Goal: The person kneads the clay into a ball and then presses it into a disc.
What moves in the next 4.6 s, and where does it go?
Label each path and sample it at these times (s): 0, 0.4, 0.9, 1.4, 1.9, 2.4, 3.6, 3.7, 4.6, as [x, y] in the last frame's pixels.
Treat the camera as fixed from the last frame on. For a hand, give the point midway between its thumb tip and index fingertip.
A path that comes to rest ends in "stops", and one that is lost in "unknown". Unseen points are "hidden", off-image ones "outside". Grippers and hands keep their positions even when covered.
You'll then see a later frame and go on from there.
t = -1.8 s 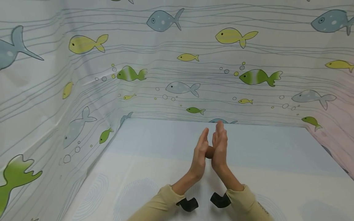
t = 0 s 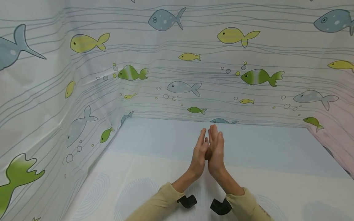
brown lump of clay: [209, 153] [212, 153] [206, 154] [197, 155] [205, 157] [212, 156] [202, 156] [202, 156] [212, 157]
left hand: [202, 136] [205, 139] [200, 131] [185, 124] [199, 136] [206, 141] [193, 128] [194, 130] [208, 139]
right hand: [215, 129] [220, 127] [209, 136] [204, 144] [211, 134] [220, 128] [208, 141] [209, 139] [218, 132]

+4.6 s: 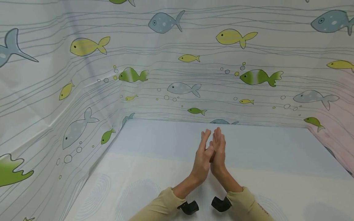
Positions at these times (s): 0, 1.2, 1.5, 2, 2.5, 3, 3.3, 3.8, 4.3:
brown lump of clay: [212, 157] [209, 156] [213, 153] [209, 156] [199, 153] [208, 155] [212, 154] [212, 156] [201, 152]
left hand: [208, 139] [204, 138] [208, 142] [204, 138] [190, 126] [201, 136] [206, 141] [207, 137] [192, 121]
right hand: [217, 132] [214, 132] [221, 128] [211, 134] [203, 140] [212, 133] [219, 129] [216, 133] [207, 142]

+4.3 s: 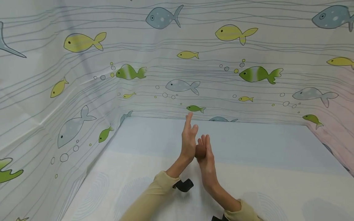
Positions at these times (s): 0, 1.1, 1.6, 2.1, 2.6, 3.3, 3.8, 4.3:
brown lump of clay: [200, 151] [213, 152] [212, 157] [200, 153] [202, 153] [214, 150] [210, 153] [203, 149]
left hand: [191, 120] [210, 143] [207, 138] [191, 124] [194, 129] [211, 141] [202, 136] [194, 124]
right hand: [206, 141] [225, 124] [215, 132] [205, 142] [211, 137] [226, 126] [216, 131] [208, 138]

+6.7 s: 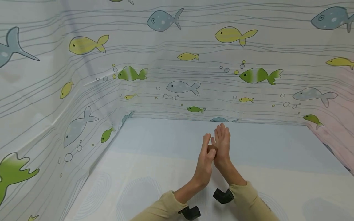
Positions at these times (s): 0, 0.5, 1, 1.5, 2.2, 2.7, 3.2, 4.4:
brown lump of clay: [212, 149] [213, 151] [201, 148] [199, 146] [205, 151] [209, 165] hidden hidden
left hand: [209, 142] [208, 144] [192, 129] [196, 124] [200, 142] [196, 150] [194, 150] [184, 144]
right hand: [222, 125] [222, 125] [201, 136] [194, 141] [196, 147] [204, 163] [195, 159] [191, 155]

